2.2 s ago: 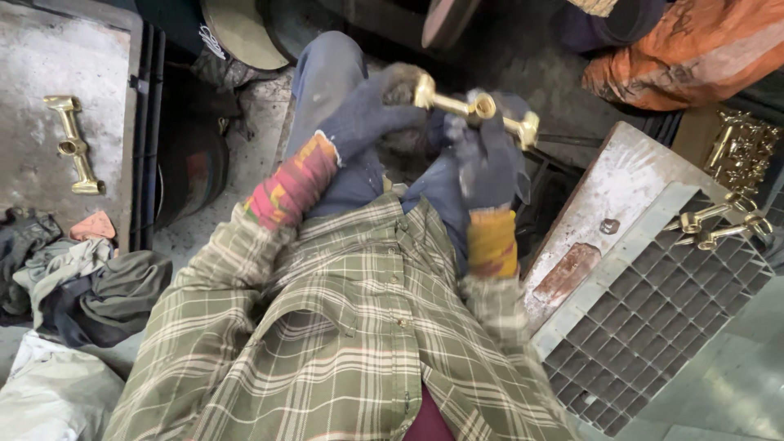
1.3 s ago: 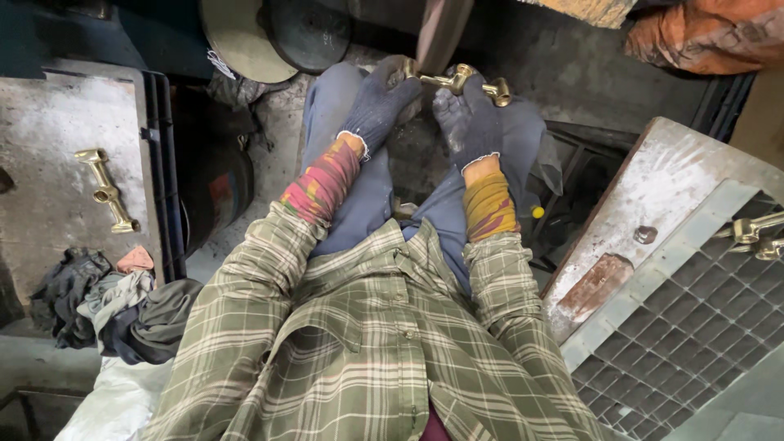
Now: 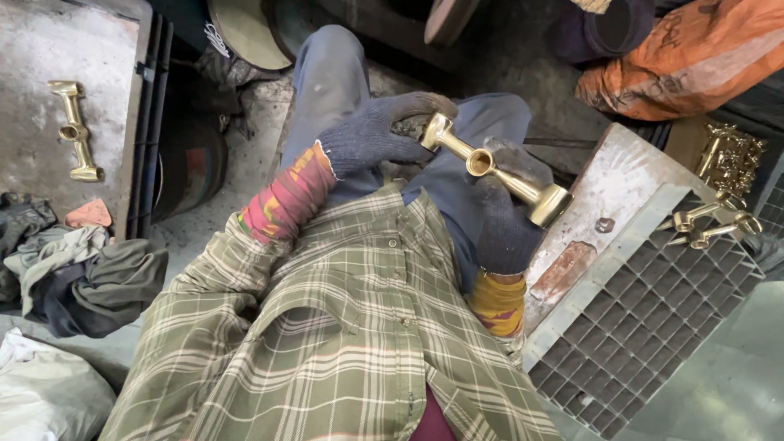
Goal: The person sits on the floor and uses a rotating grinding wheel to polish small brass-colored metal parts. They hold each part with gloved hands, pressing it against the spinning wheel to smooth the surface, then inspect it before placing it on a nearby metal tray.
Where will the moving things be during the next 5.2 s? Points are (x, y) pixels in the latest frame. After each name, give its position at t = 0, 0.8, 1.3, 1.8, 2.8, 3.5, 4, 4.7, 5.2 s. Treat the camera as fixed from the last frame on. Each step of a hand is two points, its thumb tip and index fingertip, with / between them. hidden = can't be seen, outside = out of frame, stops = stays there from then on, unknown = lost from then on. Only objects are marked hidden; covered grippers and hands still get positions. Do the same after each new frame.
brass three-socket fitting: (481, 163) (497, 175) (468, 187) (475, 181) (434, 144) (420, 143) (435, 162) (414, 68) (414, 49)
left hand: (426, 158)/(452, 112) (428, 178)/(444, 125) (426, 185)/(442, 143) (419, 186)/(438, 140) (420, 154)/(433, 135) (411, 139)/(417, 124) (442, 186)/(450, 139) (423, 76)/(421, 55) (424, 51)/(417, 42)
right hand: (484, 176)/(507, 156) (488, 184)/(497, 170) (479, 194)/(497, 177) (485, 192)/(503, 175) (461, 145)/(437, 136) (470, 162)/(472, 126) (472, 159)/(471, 130) (465, 74)/(449, 66) (459, 55)/(440, 60)

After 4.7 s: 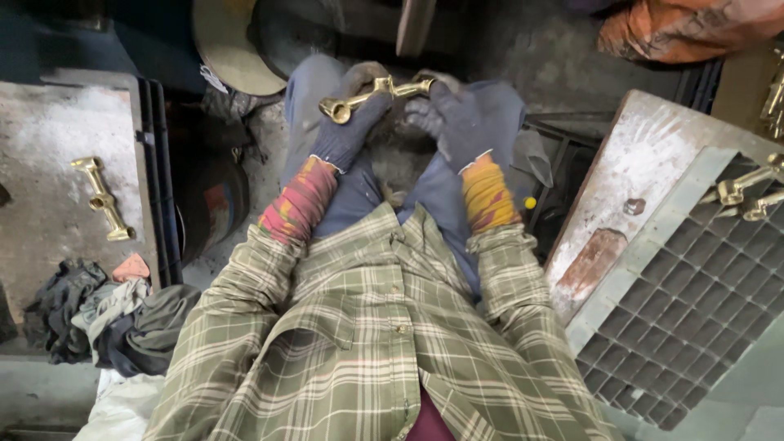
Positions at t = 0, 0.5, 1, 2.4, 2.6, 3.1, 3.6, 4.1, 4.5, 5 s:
brass three-socket fitting: (382, 88) (383, 64) (383, 64) (359, 167) (365, 178) (370, 172) (369, 161) (381, 97) (377, 68) (377, 60)
left hand: (389, 97)/(385, 74) (389, 68)/(383, 57) (390, 66)/(388, 62) (350, 190)/(351, 154) (353, 199)/(351, 160) (360, 199)/(361, 153) (360, 184)/(364, 142) (389, 102)/(384, 77) (385, 69)/(377, 52) (384, 64)/(378, 55)
right hand: (438, 81)/(422, 73) (434, 56)/(417, 65) (435, 55)/(416, 63) (409, 172)/(415, 131) (413, 175)/(417, 132) (416, 179)/(416, 135) (426, 175)/(432, 133) (440, 86)/(410, 82) (431, 53)/(400, 61) (426, 50)/(402, 62)

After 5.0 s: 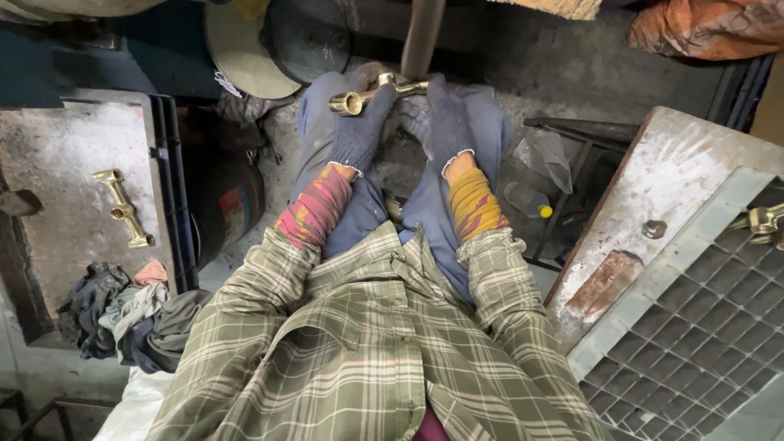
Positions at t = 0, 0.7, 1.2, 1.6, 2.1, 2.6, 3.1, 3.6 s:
brass three-socket fitting: (386, 87) (382, 93) (347, 196) (353, 208) (349, 200) (379, 173) (375, 143) (388, 139)
reddish-brown polishing compound bar: (605, 287) (605, 287) (605, 287) (605, 287) (605, 287) (605, 287) (591, 267) (574, 244)
left hand: (391, 93)/(386, 83) (387, 94)/(384, 85) (338, 218)/(334, 177) (344, 234)/(340, 194) (333, 220)/(329, 180) (359, 190)/(360, 168) (365, 136)/(372, 139) (380, 143)/(372, 134)
right hand: (434, 75)/(411, 86) (435, 88)/(417, 98) (387, 212)/(395, 167) (379, 210)/(388, 167) (399, 206)/(409, 165) (430, 188)/(432, 154) (620, 246)/(685, 261) (584, 241)/(579, 217)

